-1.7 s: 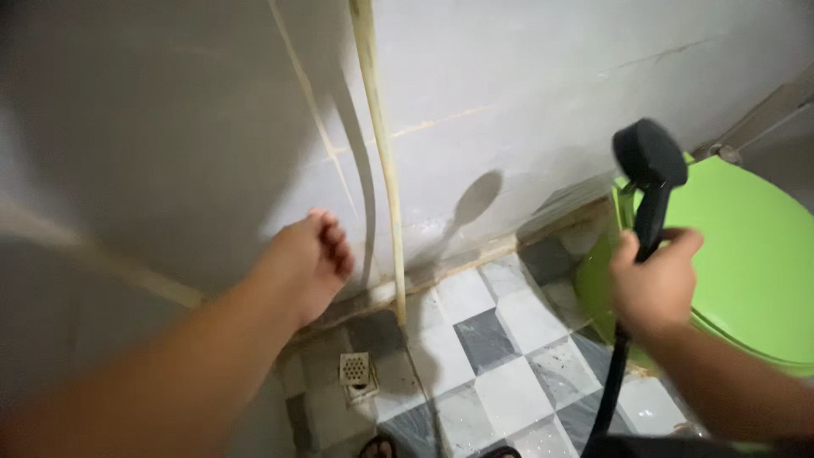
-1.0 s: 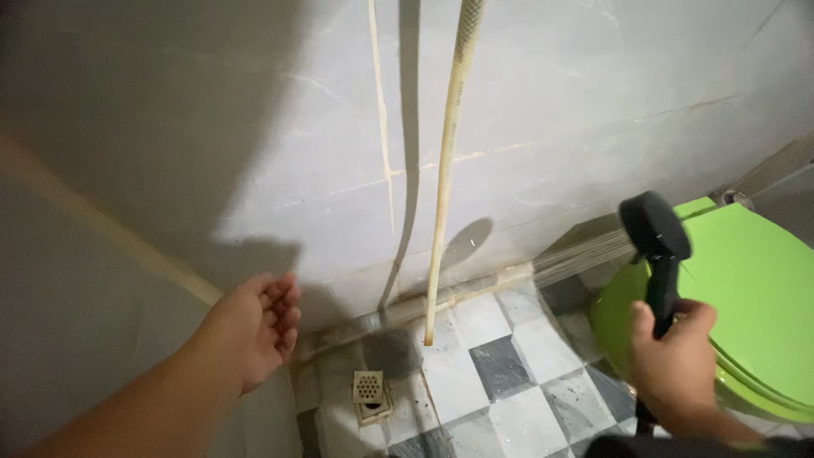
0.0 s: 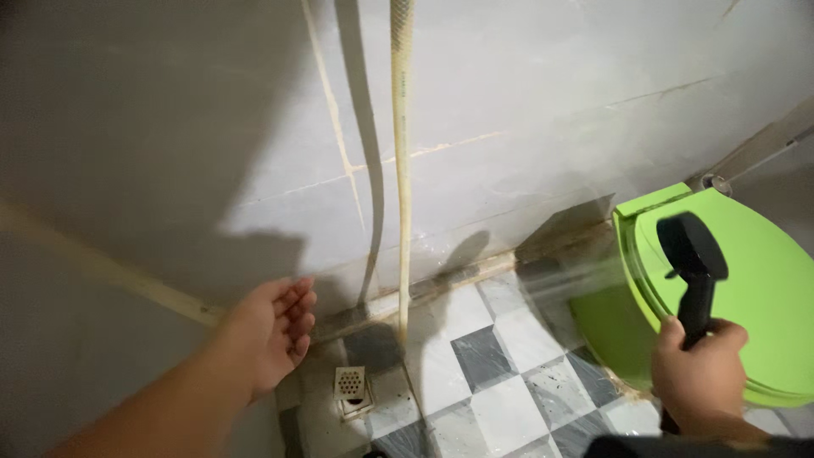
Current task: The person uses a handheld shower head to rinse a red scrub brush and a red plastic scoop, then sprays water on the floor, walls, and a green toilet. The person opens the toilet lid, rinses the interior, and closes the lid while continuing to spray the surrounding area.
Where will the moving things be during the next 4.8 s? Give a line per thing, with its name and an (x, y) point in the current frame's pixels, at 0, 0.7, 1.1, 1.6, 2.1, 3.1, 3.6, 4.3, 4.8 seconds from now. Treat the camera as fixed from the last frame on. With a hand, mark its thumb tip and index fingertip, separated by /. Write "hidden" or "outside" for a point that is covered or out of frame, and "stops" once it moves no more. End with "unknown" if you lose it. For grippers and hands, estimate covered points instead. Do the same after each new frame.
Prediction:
black handheld shower head: (696, 277) (676, 296) (685, 253) (582, 235) (638, 245) outside outside outside outside
left hand: (285, 287)/(311, 291) (276, 286)/(302, 290) (234, 290)/(256, 291) (248, 296)/(276, 287) (498, 286)/(514, 292) outside outside outside outside
right hand: (666, 319)/(715, 329) (659, 345)/(703, 352) (653, 311)/(689, 313) (569, 290)/(598, 285) (603, 306)/(639, 293) outside outside outside outside

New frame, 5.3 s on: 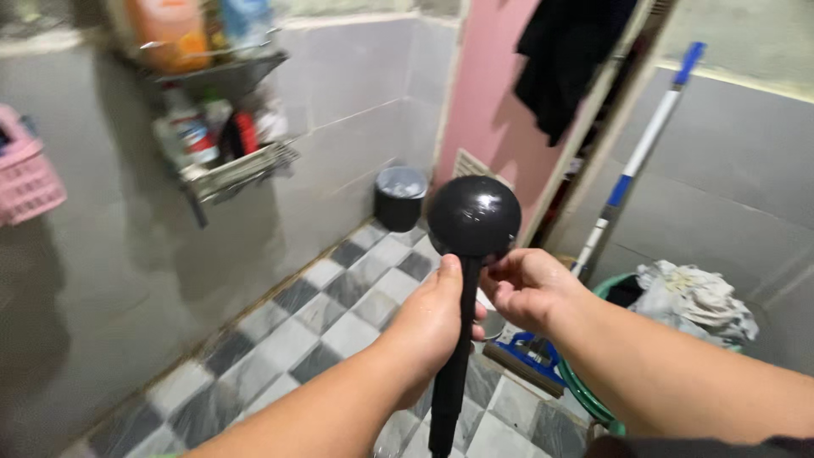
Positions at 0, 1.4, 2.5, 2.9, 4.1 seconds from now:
black handheld shower head: (468, 261) outside hidden hidden hidden
left hand: (450, 261)/(480, 290) (774, 427)/outside (800, 335)/outside (539, 198)/(555, 202) outside
right hand: (494, 260)/(487, 252) outside (800, 332)/(790, 323) (583, 217)/(560, 213) outside

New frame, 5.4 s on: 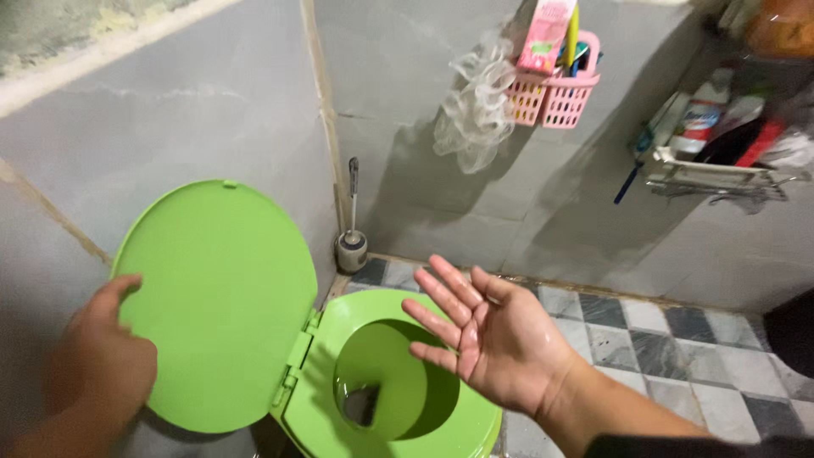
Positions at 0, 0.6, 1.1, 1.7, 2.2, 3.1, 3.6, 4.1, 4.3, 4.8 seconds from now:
green toilet lid: (216, 305) (157, 392) stops
left hand: (134, 338)/(126, 282) (261, 193)/(297, 193) (324, 327)/(353, 321) (212, 390)/(269, 326) (117, 408)/(256, 363) (354, 359)/(329, 400) (541, 355)/(452, 343) (397, 250)/(433, 270) (425, 303)/(420, 315) (260, 330)/(397, 320)
right hand: (475, 268)/(433, 262) (544, 179)/(495, 171) (525, 292)/(469, 316) (621, 328)/(506, 333) (631, 352)/(507, 340) (503, 348)/(548, 386) (483, 311)/(367, 328) (542, 380)/(423, 386) (779, 273)/(629, 256) (800, 350)/(534, 320)

